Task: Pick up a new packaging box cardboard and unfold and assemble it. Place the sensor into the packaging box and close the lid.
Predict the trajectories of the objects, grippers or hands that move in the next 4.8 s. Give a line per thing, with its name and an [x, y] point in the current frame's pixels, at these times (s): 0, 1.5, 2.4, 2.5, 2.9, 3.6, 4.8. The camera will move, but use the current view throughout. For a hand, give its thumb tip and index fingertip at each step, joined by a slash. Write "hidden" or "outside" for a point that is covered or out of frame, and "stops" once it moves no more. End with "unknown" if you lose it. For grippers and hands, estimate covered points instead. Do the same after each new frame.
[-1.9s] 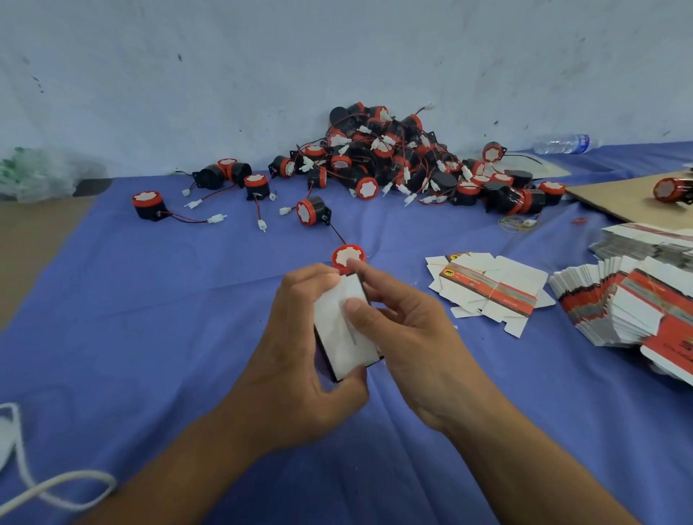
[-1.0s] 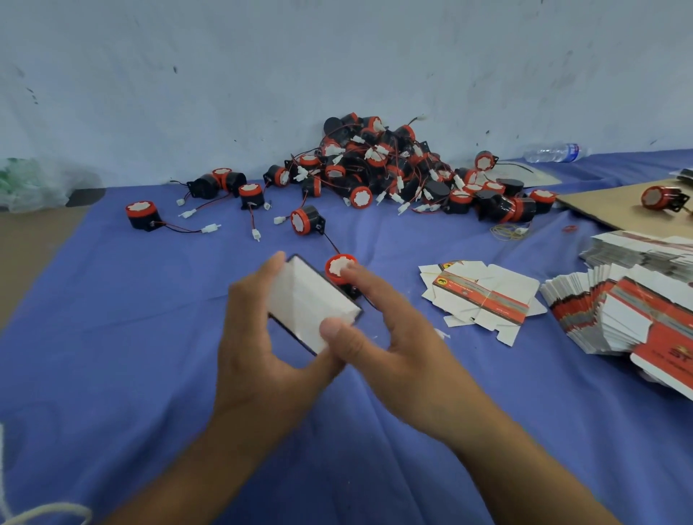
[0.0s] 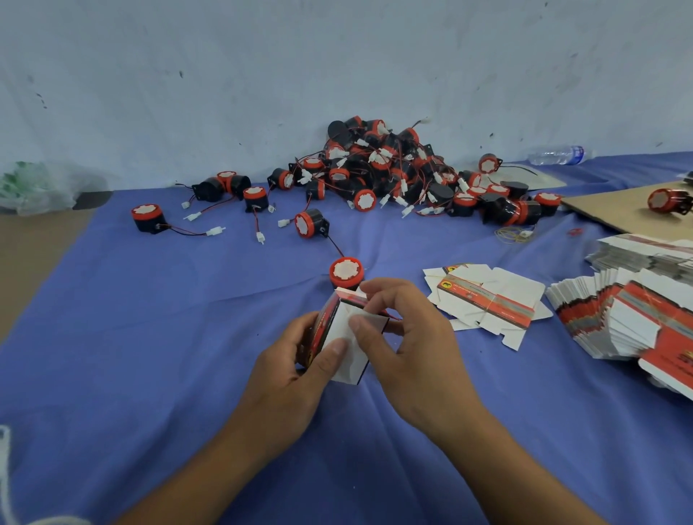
red and white packaging box: [344, 338] [338, 341] [324, 332] [324, 330] [337, 342] [333, 344] [350, 352]
red and black round sensor: [346, 273] [346, 273] [351, 272] [348, 274] [366, 275] [317, 335] [332, 352]
left hand: [341, 339]/[341, 317] [310, 331]/[306, 308] [328, 357]/[294, 330] [327, 354]/[293, 329] [338, 372]/[309, 325] [341, 369]/[326, 312] [344, 379]/[343, 343]
right hand: [354, 317]/[362, 316] [348, 356]/[362, 309] [337, 288]/[336, 258] [333, 295]/[331, 269] [386, 301]/[365, 248] [338, 346]/[323, 319] [384, 282]/[400, 245]

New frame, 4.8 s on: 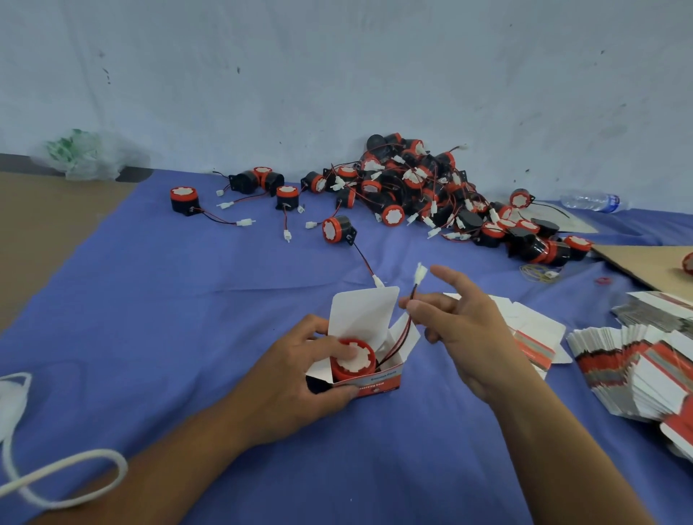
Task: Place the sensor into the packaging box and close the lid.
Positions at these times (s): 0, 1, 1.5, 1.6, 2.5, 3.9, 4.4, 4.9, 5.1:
red and black round sensor: [353, 359] [355, 360] [356, 362] [356, 362] [359, 363] [357, 365] [354, 364] [361, 340] [354, 344]
left hand: [356, 389]/[359, 353] [359, 390]/[358, 356] [360, 393]/[359, 355] [360, 392]/[360, 356] [365, 399]/[344, 311] [358, 395]/[351, 317] [354, 395]/[348, 315] [347, 374]/[331, 322] [347, 363]/[321, 293]
right hand: [408, 299]/[429, 266] [389, 333]/[398, 338] [399, 356]/[397, 381] [401, 356]/[387, 368] [404, 364]/[378, 373] [406, 379]/[399, 380] [400, 383]/[402, 339] [383, 369]/[393, 323] [381, 370]/[386, 311]

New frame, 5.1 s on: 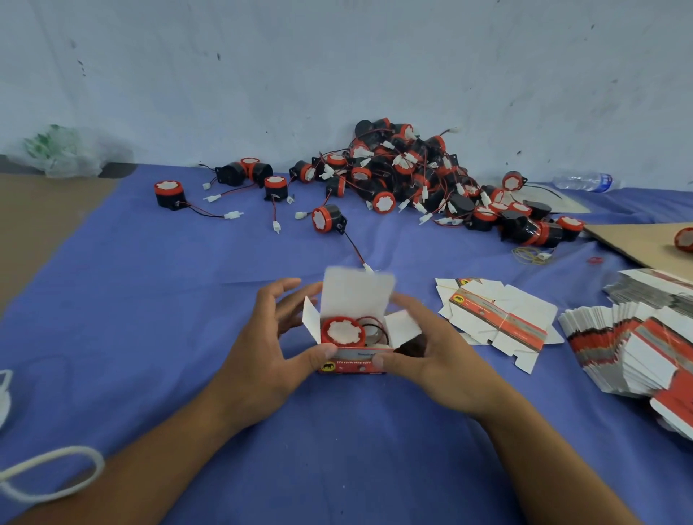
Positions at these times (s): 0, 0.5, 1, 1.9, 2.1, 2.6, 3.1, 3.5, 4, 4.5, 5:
red and white packaging box: [355, 342] [350, 343] [350, 351] [353, 352] [350, 355] [348, 349] [353, 345] [348, 340] [349, 341] [339, 327] hidden
left hand: [337, 352]/[307, 283] [341, 357]/[343, 326] [330, 348]/[342, 342] [337, 363]/[346, 326] [335, 340]/[345, 317] [326, 345]/[347, 324] [336, 354]/[346, 322] [340, 364]/[350, 334] [341, 356]/[356, 344] [345, 352]/[340, 306] unknown
right hand: [372, 358]/[376, 298] [372, 350]/[354, 323] [367, 348]/[375, 284] [366, 365]/[360, 332] [367, 347]/[352, 321] [366, 346]/[348, 326] [365, 352]/[358, 343] [362, 360]/[367, 361] [354, 360]/[360, 362] [353, 362]/[359, 305] unknown

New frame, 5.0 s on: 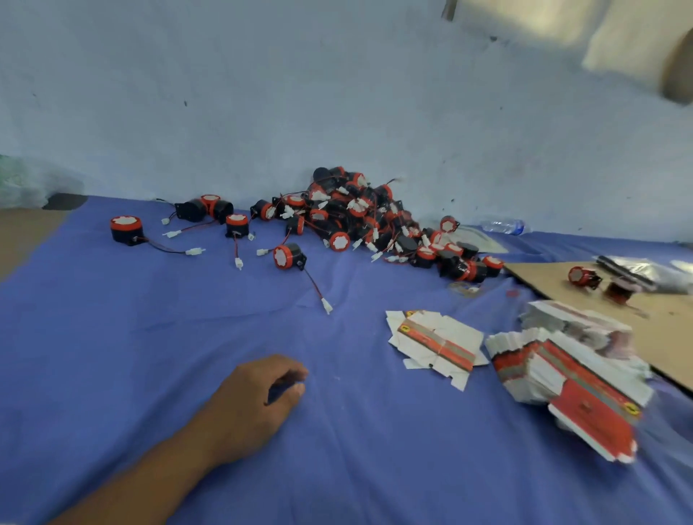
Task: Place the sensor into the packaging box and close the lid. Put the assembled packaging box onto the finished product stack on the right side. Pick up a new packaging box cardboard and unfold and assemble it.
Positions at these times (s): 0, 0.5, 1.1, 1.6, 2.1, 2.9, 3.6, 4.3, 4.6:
red and white packaging box: [437, 344] [437, 344] [422, 346] [466, 355] [326, 397] [333, 353] [290, 333] [264, 334] [280, 332]
bundle of flat box blanks: [434, 351] [434, 351] [420, 350] [468, 358] [321, 407] [330, 396] stops

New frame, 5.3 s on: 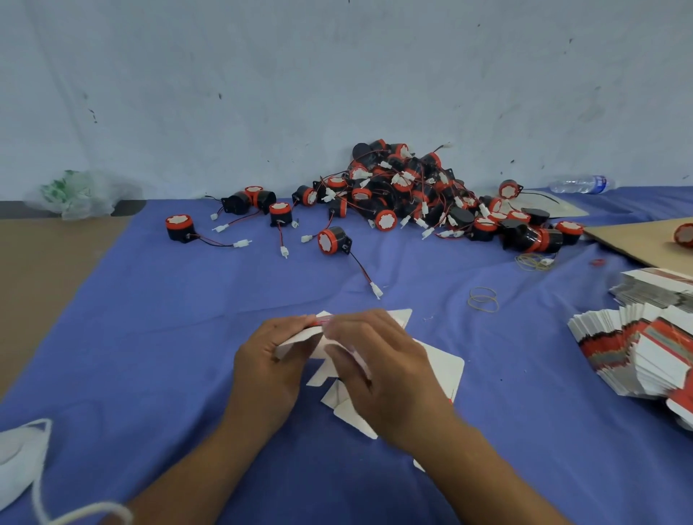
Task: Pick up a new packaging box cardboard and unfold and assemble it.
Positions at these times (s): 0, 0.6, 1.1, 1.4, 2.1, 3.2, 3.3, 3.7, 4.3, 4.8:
red and white packaging box: [330, 333] [342, 344] [343, 346] [363, 354] [353, 338] [346, 325] [347, 323] [342, 329] stops
left hand: [311, 334]/[321, 320] [326, 334]/[303, 286] [327, 334]/[324, 278] [321, 326]/[345, 291] [315, 307]/[344, 289] [387, 370]/[352, 295] [383, 365]/[354, 296] [378, 370]/[321, 278] [371, 362]/[331, 286] [373, 357]/[327, 287]
right hand: [333, 341]/[327, 331] [360, 338]/[345, 290] [377, 330]/[355, 279] [355, 325]/[353, 302] [358, 310]/[339, 310] [356, 306]/[335, 300] [362, 298]/[334, 305] [352, 320]/[347, 300] [362, 324]/[343, 287] [356, 312]/[336, 284]

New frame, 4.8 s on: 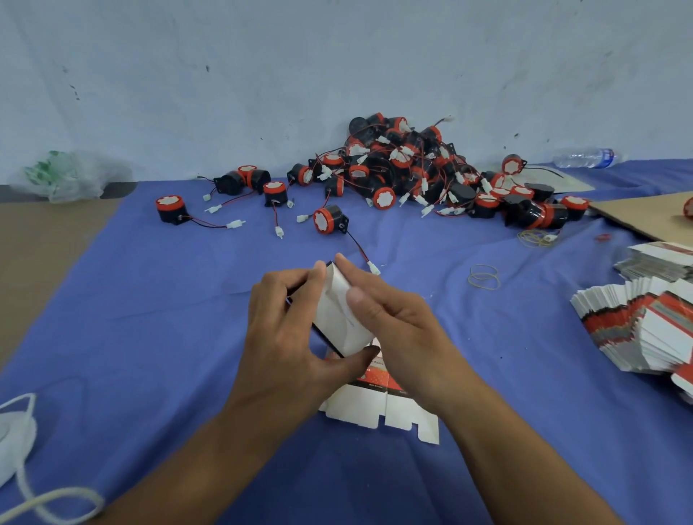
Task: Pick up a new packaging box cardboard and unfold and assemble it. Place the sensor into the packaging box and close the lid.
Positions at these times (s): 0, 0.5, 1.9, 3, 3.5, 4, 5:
red and white packaging box: [338, 311] [370, 298] [294, 294] [340, 335] [352, 339] [352, 341] [360, 351]
red and black round sensor: [329, 219] [329, 219] [322, 220] [328, 339] [333, 339] [341, 340] [343, 346]
left hand: [369, 335]/[320, 263] [362, 343]/[339, 266] [303, 320]/[282, 285] [344, 362]/[356, 310] [349, 364]/[351, 324] [352, 366]/[353, 327] [349, 373]/[363, 335]
right hand: [350, 288]/[329, 260] [347, 334]/[349, 270] [321, 234]/[319, 211] [349, 317]/[352, 334] [417, 287]/[415, 302] [359, 319]/[354, 324] [389, 323]/[384, 331]

